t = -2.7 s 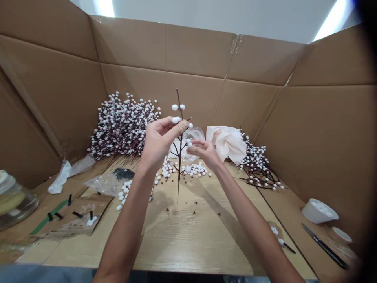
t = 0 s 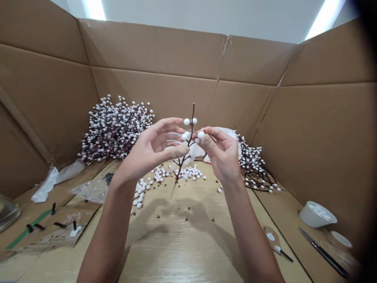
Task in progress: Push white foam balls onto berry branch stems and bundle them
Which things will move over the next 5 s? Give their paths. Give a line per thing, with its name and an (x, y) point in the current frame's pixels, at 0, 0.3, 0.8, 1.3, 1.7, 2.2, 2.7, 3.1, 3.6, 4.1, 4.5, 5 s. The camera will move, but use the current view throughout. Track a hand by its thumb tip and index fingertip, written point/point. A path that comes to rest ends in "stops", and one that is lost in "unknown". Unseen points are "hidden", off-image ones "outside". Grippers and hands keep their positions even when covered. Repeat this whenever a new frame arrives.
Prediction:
brown berry branch with white balls: (187, 148) (176, 161) (160, 158) (154, 165) (153, 164) (170, 171) (180, 173) (177, 173) (173, 174) (175, 172) (155, 164) (151, 163)
white foam ball: (201, 135) (187, 141) hidden hidden hidden hidden hidden hidden hidden hidden hidden hidden
white foam ball: hidden hidden hidden hidden hidden (206, 135) (206, 139) (202, 140) (195, 140) (192, 135) (162, 119) (142, 115)
left hand: (190, 149)/(187, 124) (179, 129)/(178, 124) (174, 127)/(174, 126) (173, 131)/(174, 132) (172, 130)/(173, 132) (193, 146)/(194, 144) (202, 153)/(205, 149) (199, 151)/(203, 148) (192, 147)/(201, 144) (192, 144)/(194, 141) (169, 129)/(167, 128) (151, 124)/(150, 124)
right hand: (200, 138)/(202, 132) (188, 145)/(189, 138) (187, 148)/(185, 141) (165, 183)/(163, 182) (166, 168)/(169, 164) (209, 136)/(205, 132) (209, 142)/(205, 137) (204, 141)/(200, 138) (198, 141)/(196, 140) (214, 134)/(199, 127) (158, 219)/(156, 206) (151, 201)/(157, 196)

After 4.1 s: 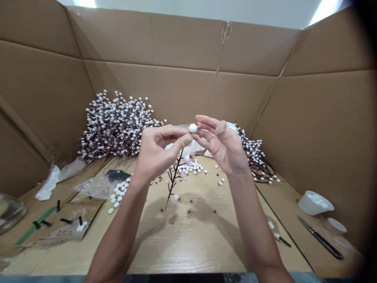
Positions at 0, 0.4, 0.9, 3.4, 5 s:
brown berry branch with white balls: (177, 167) (157, 159) (153, 158) hidden hidden
white foam ball: (193, 128) (161, 113) (141, 110) hidden hidden
left hand: (194, 138)/(195, 135) (169, 123)/(167, 122) (150, 118)/(149, 119) (37, 108)/(44, 126) unknown
right hand: (216, 127)/(200, 120) (162, 212)/(159, 200) (154, 196)/(160, 190) (159, 170)/(165, 176) (260, 149)/(259, 149)

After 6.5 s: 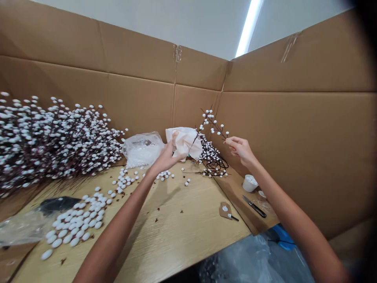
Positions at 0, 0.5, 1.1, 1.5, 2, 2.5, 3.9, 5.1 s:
berry branch with white balls: (213, 124) (215, 127) (233, 139) (238, 155) hidden hidden hidden hidden
dark berry stem: (195, 138) (197, 138) (205, 147) (213, 149) hidden hidden hidden hidden
clear plastic bag of white glue: outside outside outside outside outside outside (66, 130) (226, 170)
left hand: (186, 153)/(177, 139) (193, 156)/(195, 152) (205, 160)/(202, 158) (214, 153)/(211, 150) (192, 199)/(190, 190) outside (22, 142)/(28, 149) (237, 168)/(231, 178)
right hand: (225, 142)/(226, 144) (230, 148)/(229, 151) (249, 164)/(246, 165) (241, 171)/(241, 172) unknown

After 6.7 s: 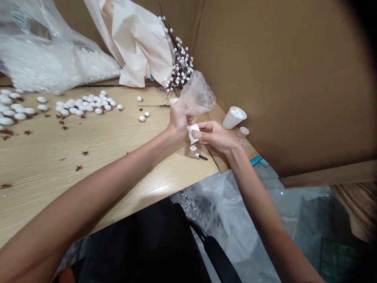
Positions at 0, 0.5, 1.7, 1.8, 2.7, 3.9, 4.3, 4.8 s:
clear plastic bag of white glue: (194, 104) (198, 105) (205, 105) (205, 106) (214, 100) (203, 93) (207, 98) (207, 100)
right hand: (192, 136)/(190, 137) (194, 139)/(191, 138) (199, 131)/(201, 141) (198, 131)/(199, 141) (216, 121)/(209, 109) (193, 70)/(201, 83) (198, 81)/(209, 88) (202, 84)/(211, 88)

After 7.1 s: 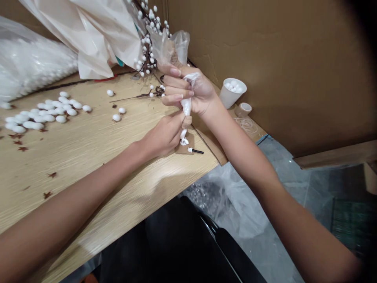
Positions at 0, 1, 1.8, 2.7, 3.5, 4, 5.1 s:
clear plastic bag of white glue: (184, 83) (186, 83) (187, 81) (189, 79) stops
left hand: (185, 127)/(183, 130) (184, 129)/(184, 133) (192, 121)/(186, 131) (192, 120)/(183, 132) (194, 119)/(182, 132) (190, 122)/(179, 132) (197, 119)/(184, 133)
right hand: (165, 68)/(181, 72) (161, 71)/(179, 76) (167, 61)/(184, 75) (173, 59)/(186, 69) (173, 55)/(185, 68) (171, 61)/(183, 71) (171, 63)/(184, 70)

